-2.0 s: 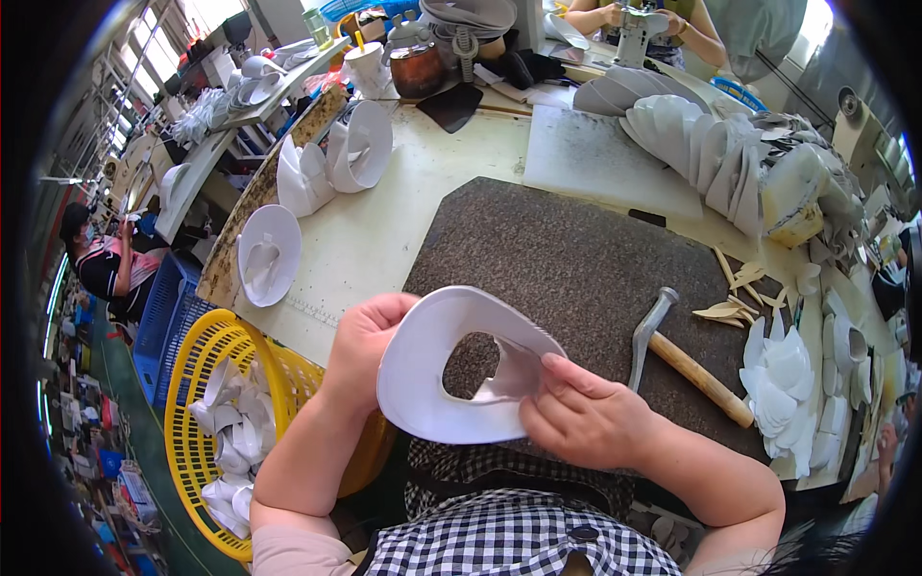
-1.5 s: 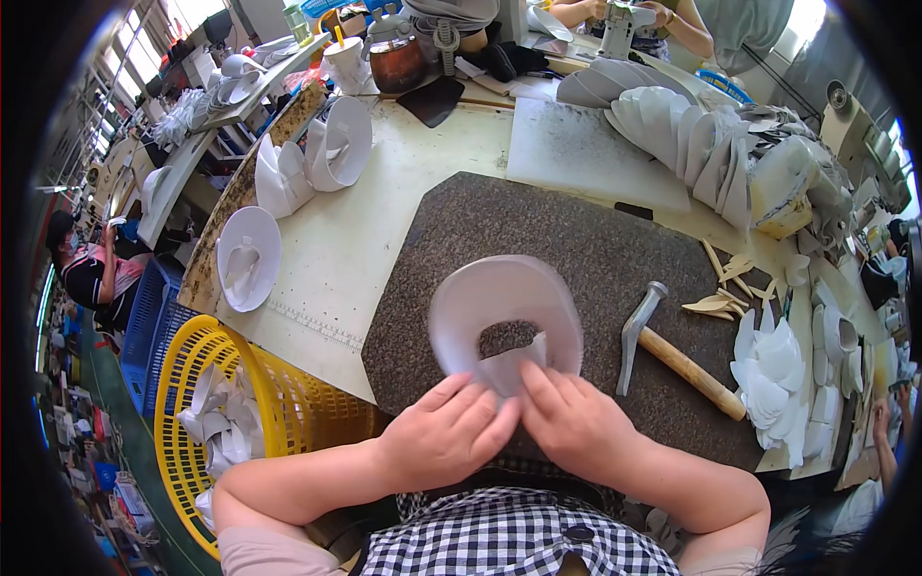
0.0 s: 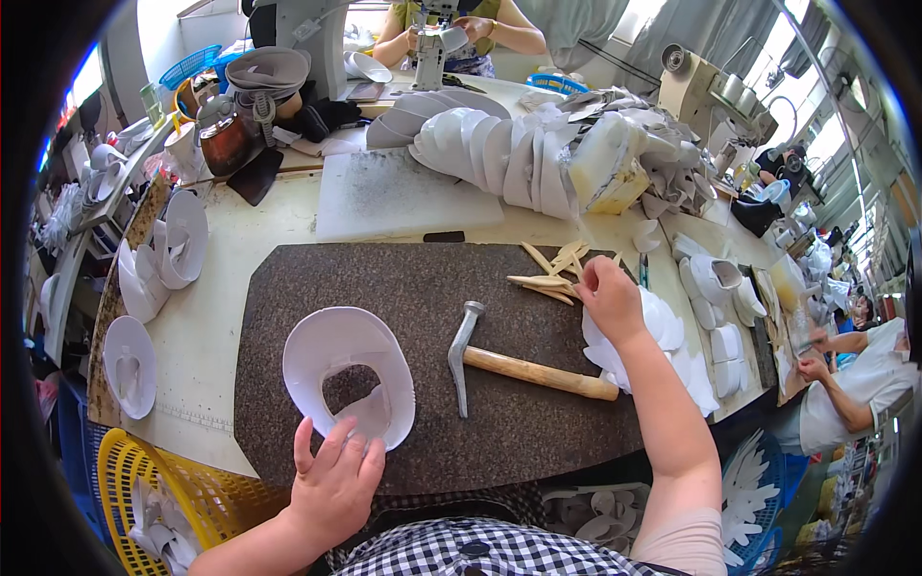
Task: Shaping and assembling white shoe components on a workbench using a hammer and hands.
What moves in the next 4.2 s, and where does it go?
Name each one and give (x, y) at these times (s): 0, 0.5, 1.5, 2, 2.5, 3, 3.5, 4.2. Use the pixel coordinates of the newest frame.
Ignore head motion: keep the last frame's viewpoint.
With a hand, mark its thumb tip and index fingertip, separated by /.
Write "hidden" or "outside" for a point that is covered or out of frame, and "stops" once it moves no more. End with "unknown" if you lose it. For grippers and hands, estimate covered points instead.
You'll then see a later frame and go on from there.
white shoe upper with rhinestone bow: (349, 377) (364, 403) (394, 409) (397, 409) (408, 417) (410, 415) (376, 434) (373, 443)
small tan reinforcement strip: (578, 268) (537, 318) hidden hidden hidden hidden hidden hidden
left hand: (369, 469)/(373, 448) (386, 491)/(394, 457) (407, 503)/(394, 471) (414, 495)/(403, 466) (423, 498)/(409, 471) (428, 492)/(414, 461) (397, 525)/(392, 496) (393, 519)/(384, 486)
right hand: (584, 285)/(588, 276) (559, 317)/(535, 312) (411, 454)/(399, 435) (417, 461)/(403, 443) (428, 448)/(422, 431) (445, 466)/(420, 439) (393, 482)/(386, 460) (405, 482)/(395, 467)

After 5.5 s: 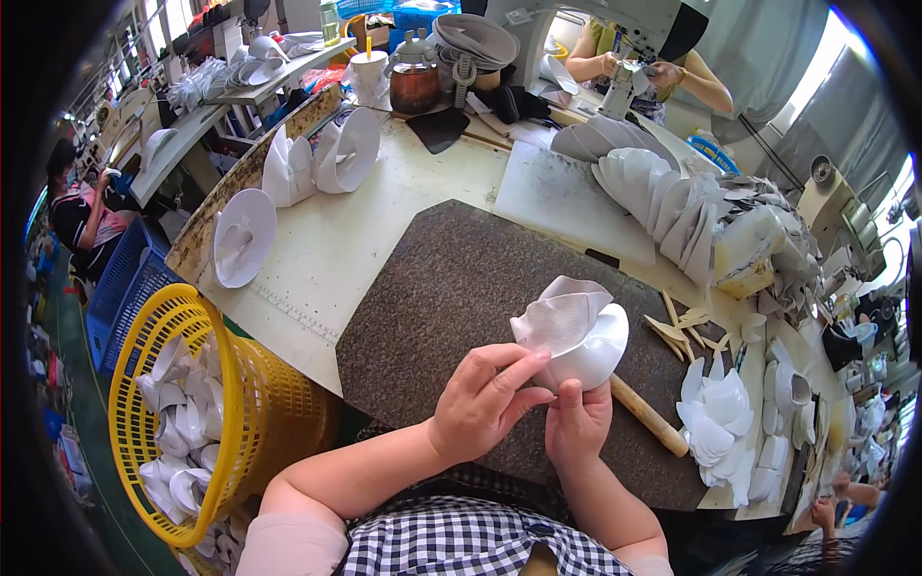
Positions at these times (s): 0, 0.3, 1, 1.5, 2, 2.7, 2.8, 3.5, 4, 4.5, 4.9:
white shoe upper with rhinestone bow: (573, 334) (569, 342) (532, 356) (530, 362) (527, 366) (518, 366) (527, 377) (538, 371) (519, 374) (514, 367) (509, 341)
left hand: (545, 391)/(543, 357) (532, 393)/(532, 363) (476, 406)/(489, 394) (478, 405)/(506, 362) (484, 387)/(486, 364) (474, 423)/(480, 409) (471, 421)/(477, 410) (471, 426)/(490, 416) (483, 422)/(483, 404) (491, 430)/(480, 426) (482, 356)/(505, 357)
right hand: (571, 388)/(570, 354) (555, 402)/(553, 371) (514, 412)/(520, 387) (501, 428)/(502, 401) (495, 421)/(496, 399) (504, 423)/(505, 405) (502, 433)/(503, 415) (501, 433)/(502, 406) (514, 418)/(503, 401) (506, 417)/(509, 396) (488, 423)/(507, 387)

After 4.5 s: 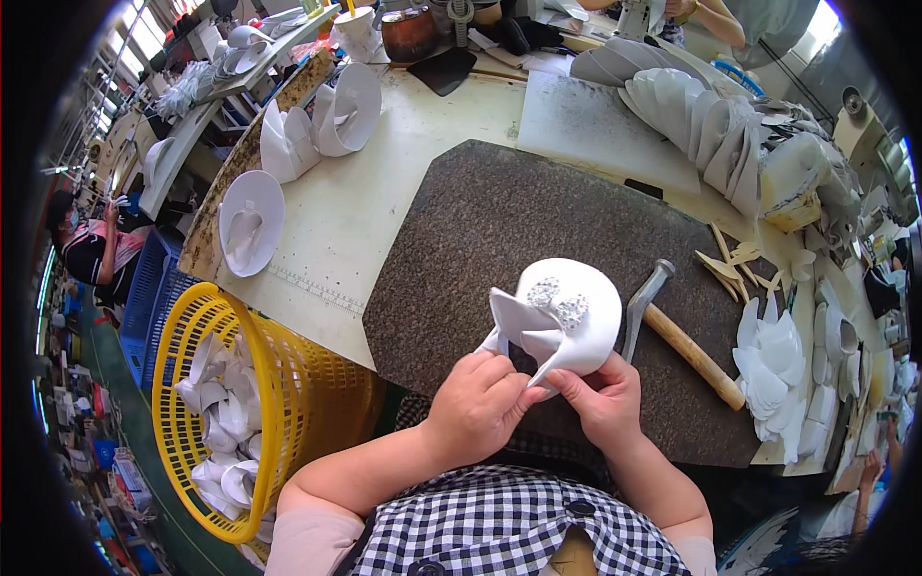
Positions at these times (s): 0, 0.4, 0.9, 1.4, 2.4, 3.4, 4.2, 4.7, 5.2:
white shoe upper with rhinestone bow: (558, 320) (550, 292) (589, 328) (590, 330) (518, 314) (491, 284) (513, 317) (530, 321) (524, 327)
left hand: (537, 392)/(525, 388) (520, 315)/(546, 312) (578, 333)/(563, 327) (574, 321)/(568, 299) (497, 385)/(506, 363) (408, 262)/(441, 255) (433, 266)/(461, 270) (506, 312)/(514, 268) (448, 293)/(453, 280)
right hand: (553, 376)/(555, 352) (534, 385)/(552, 343) (572, 384)/(571, 350) (578, 375)/(570, 342) (544, 394)/(552, 374) (572, 353)/(560, 331) (558, 355)/(564, 348) (539, 376)/(531, 357) (539, 379)/(527, 365)

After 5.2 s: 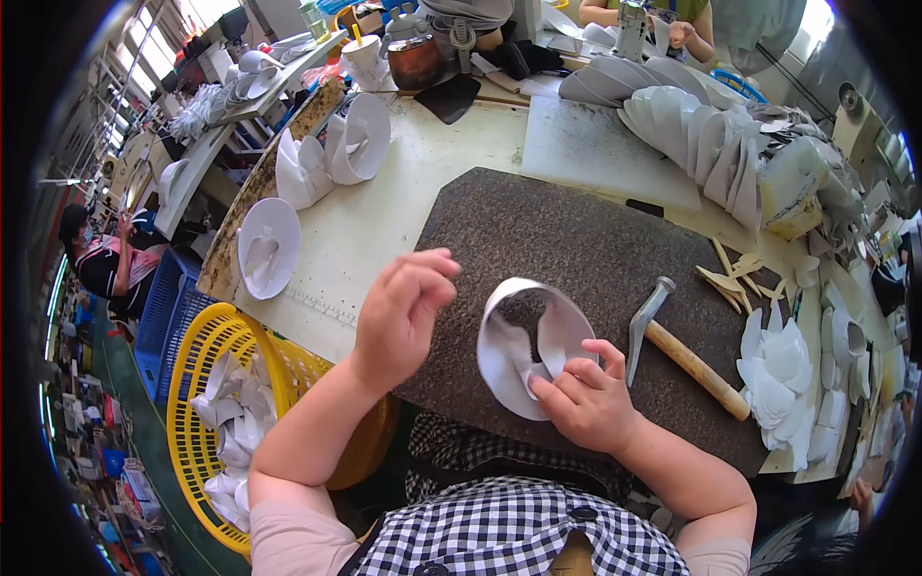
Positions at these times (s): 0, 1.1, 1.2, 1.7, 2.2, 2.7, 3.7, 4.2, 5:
white shoe upper with rhinestone bow: (533, 346) (522, 322) (527, 326) (522, 325) (526, 332) (550, 332) (555, 337) (559, 315) (553, 317)
left hand: (460, 314)/(464, 301) (513, 368)/(519, 336) (512, 361)/(519, 331) (491, 373)/(508, 348) (501, 456)/(506, 412) (500, 357)/(513, 301) (506, 395)/(528, 368) (515, 389)/(534, 352) (509, 395)/(534, 357)
right hand: (548, 396)/(537, 382) (548, 355)/(543, 343) (552, 346)/(551, 333) (547, 380)/(534, 360) (555, 398)/(533, 376) (578, 376)/(564, 339) (596, 392)/(579, 359) (568, 395)/(556, 352) (568, 418)/(547, 386)

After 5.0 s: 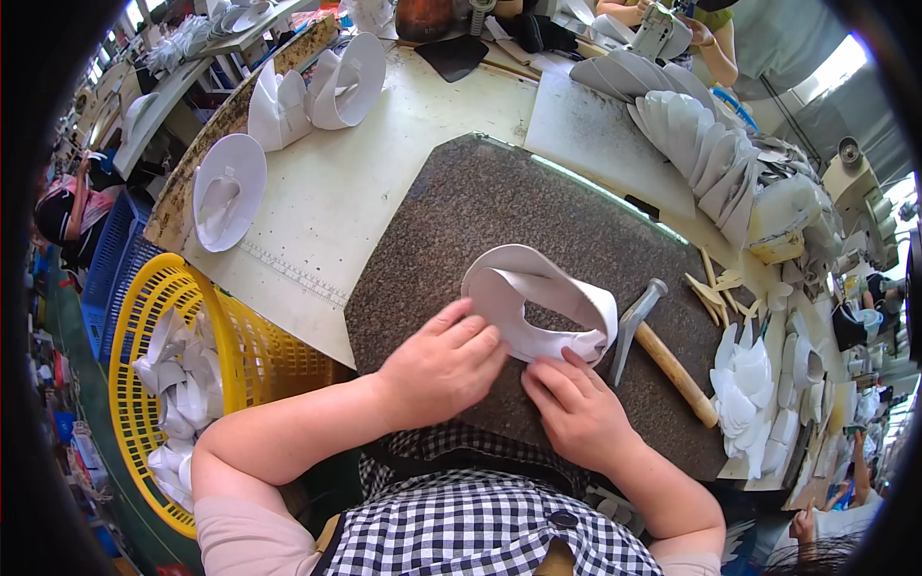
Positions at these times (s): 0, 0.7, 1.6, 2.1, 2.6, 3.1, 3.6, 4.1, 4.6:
white shoe upper with rhinestone bow: (537, 304) (564, 320) (540, 312) (538, 330) (532, 324) (543, 320) (546, 308) (541, 306) (522, 320)
left hand: (481, 383)/(513, 345) (565, 390)/(574, 355) (553, 360)/(553, 346) (528, 386)/(544, 367) (529, 376)/(551, 358) (558, 370)/(558, 357) (465, 358)/(468, 338) (490, 355)/(501, 315) (469, 349)/(467, 341)
right hand: (544, 411)/(526, 377) (608, 337)/(619, 301) (578, 345)/(591, 322) (584, 346)/(594, 329) (579, 351)/(591, 333) (580, 344)/(594, 324) (529, 385)/(523, 363) (529, 353)/(528, 326) (515, 367)/(516, 344)

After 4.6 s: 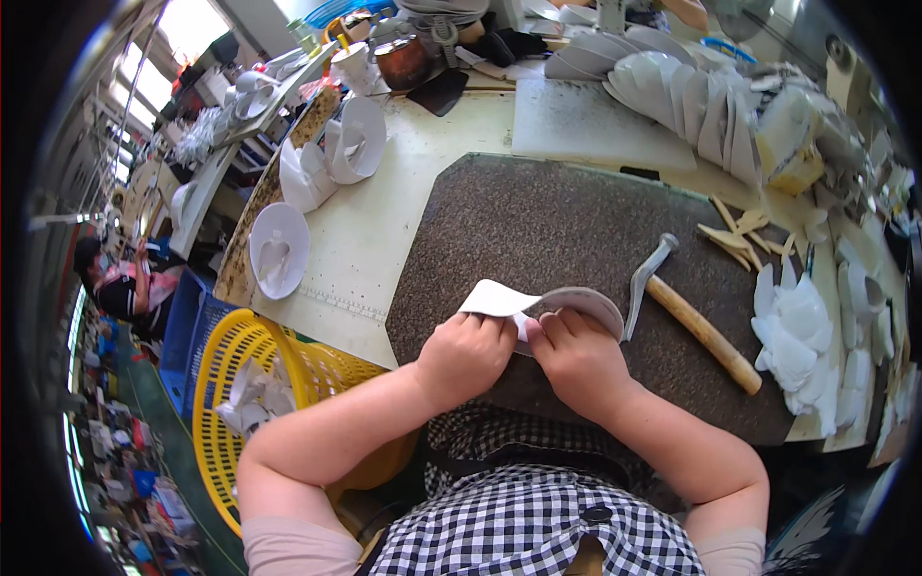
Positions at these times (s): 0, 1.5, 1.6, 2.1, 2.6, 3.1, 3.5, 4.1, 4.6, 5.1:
white shoe upper with rhinestone bow: (542, 307) (534, 316) (529, 322) (536, 335) (562, 309) (553, 326) (561, 331) (524, 333) (470, 268) (493, 285)
left hand: (500, 342)/(496, 336) (456, 340)/(472, 332) (447, 339)/(458, 332) (462, 358)/(471, 350) (520, 385)/(529, 346) (521, 386)/(533, 346) (560, 444)/(574, 382) (553, 452)/(572, 387) (502, 319)/(494, 301) (461, 316)/(475, 295)
right hand: (543, 351)/(539, 330) (506, 355)/(502, 339) (507, 358)/(497, 337) (527, 388)/(493, 371) (563, 371)/(563, 341) (578, 389)/(571, 367) (592, 393)/(606, 376) (570, 332)/(576, 323) (569, 321)/(561, 297) (491, 367)/(500, 359)

